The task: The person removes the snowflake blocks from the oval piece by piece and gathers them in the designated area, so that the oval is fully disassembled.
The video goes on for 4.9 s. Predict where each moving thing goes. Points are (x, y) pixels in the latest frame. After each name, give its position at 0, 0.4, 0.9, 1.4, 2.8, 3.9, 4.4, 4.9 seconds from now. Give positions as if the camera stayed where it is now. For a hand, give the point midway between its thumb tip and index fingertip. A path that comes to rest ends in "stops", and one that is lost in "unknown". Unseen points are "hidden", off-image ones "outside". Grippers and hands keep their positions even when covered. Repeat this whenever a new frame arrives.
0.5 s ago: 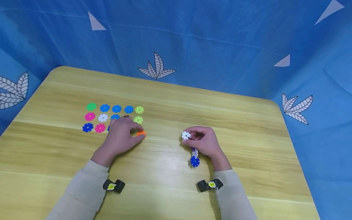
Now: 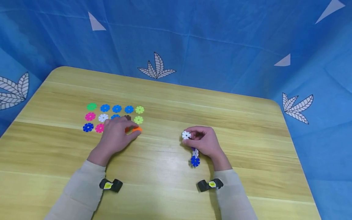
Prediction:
white snowflake block: (186, 136) (186, 136) (181, 137) (179, 139) (178, 140) (153, 116) (153, 112) (152, 111)
snowflake block chain with blue end: (196, 159) (196, 159) (198, 155) stops
left hand: (141, 130) (143, 128) (159, 126) (176, 138) (180, 142) (156, 116) (156, 113) (155, 111)

